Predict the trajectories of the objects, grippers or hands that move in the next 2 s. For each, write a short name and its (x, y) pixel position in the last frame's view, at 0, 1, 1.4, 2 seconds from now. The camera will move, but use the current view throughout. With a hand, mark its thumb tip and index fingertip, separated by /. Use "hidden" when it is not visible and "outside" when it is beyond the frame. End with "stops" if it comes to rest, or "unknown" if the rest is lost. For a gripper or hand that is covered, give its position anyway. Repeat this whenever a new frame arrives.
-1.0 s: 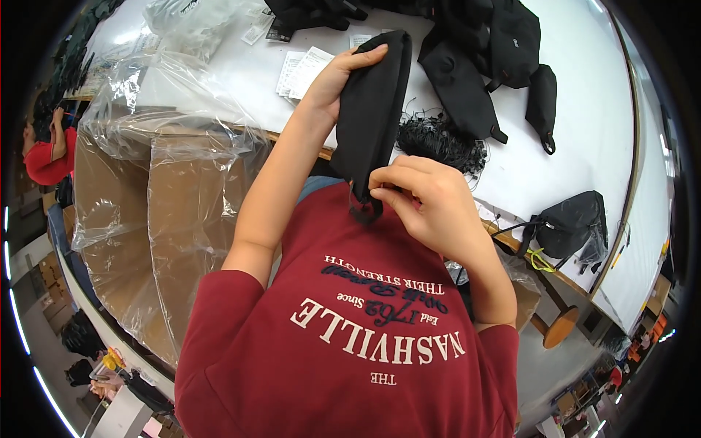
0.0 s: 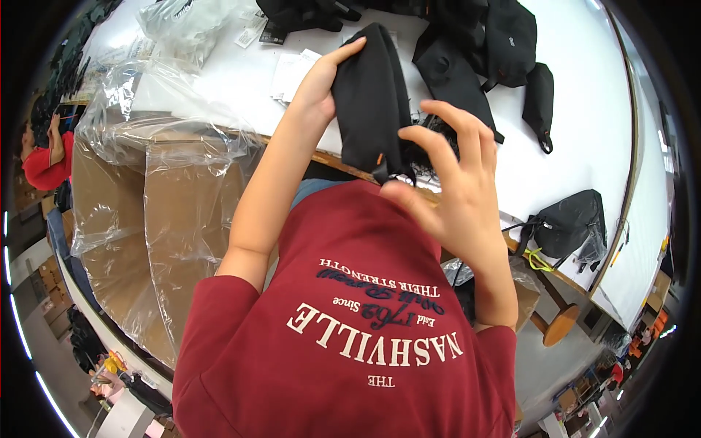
black zippered pouch: (372, 104) (403, 176) (387, 158) (384, 230)
left hand: (363, 44)/(377, 51) (351, 153)/(351, 136) (331, 143)/(329, 136) (324, 220)/(346, 201)
right hand: (395, 187)/(406, 143) (477, 180)/(476, 180) (449, 187)/(476, 157) (450, 271)/(449, 252)

